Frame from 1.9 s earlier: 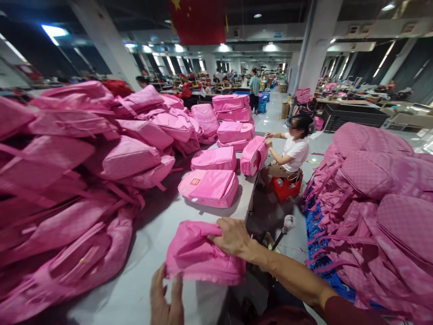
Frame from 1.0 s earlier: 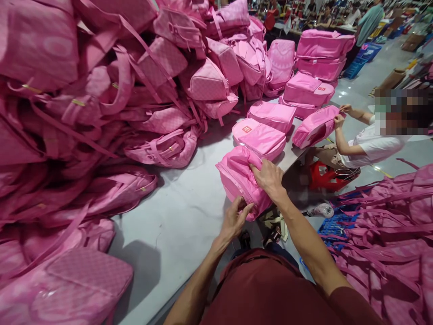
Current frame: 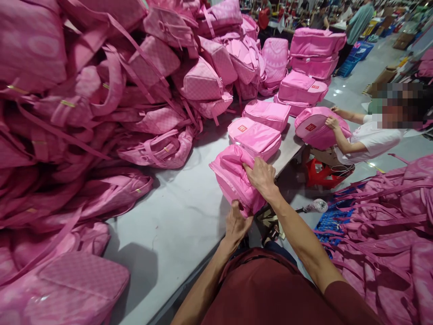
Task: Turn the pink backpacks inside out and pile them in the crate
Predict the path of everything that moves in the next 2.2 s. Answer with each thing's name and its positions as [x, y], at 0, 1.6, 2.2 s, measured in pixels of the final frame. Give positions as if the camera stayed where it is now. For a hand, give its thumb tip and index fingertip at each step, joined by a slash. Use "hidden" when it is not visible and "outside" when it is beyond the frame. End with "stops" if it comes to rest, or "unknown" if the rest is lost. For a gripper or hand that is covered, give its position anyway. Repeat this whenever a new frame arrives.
pink backpack: [237, 179] [260, 206] [314, 219]
left hand: [248, 211]/[240, 202] [251, 226]/[258, 222] [310, 204]/[321, 193]
right hand: [245, 165]/[254, 165] [280, 207]/[277, 195] [346, 222]/[338, 217]

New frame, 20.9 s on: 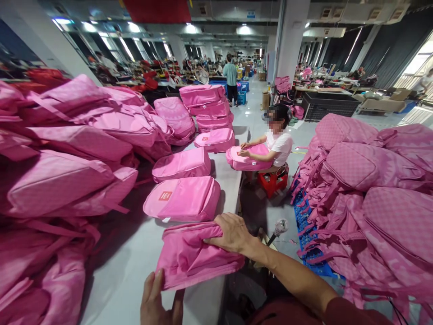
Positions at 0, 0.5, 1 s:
pink backpack: [196, 255] [210, 249] [213, 250]
left hand: [178, 285]/[154, 272] [197, 274]/[179, 272] [197, 273]/[182, 269]
right hand: [200, 243]/[216, 229] [230, 230]/[239, 225] [238, 227]/[248, 223]

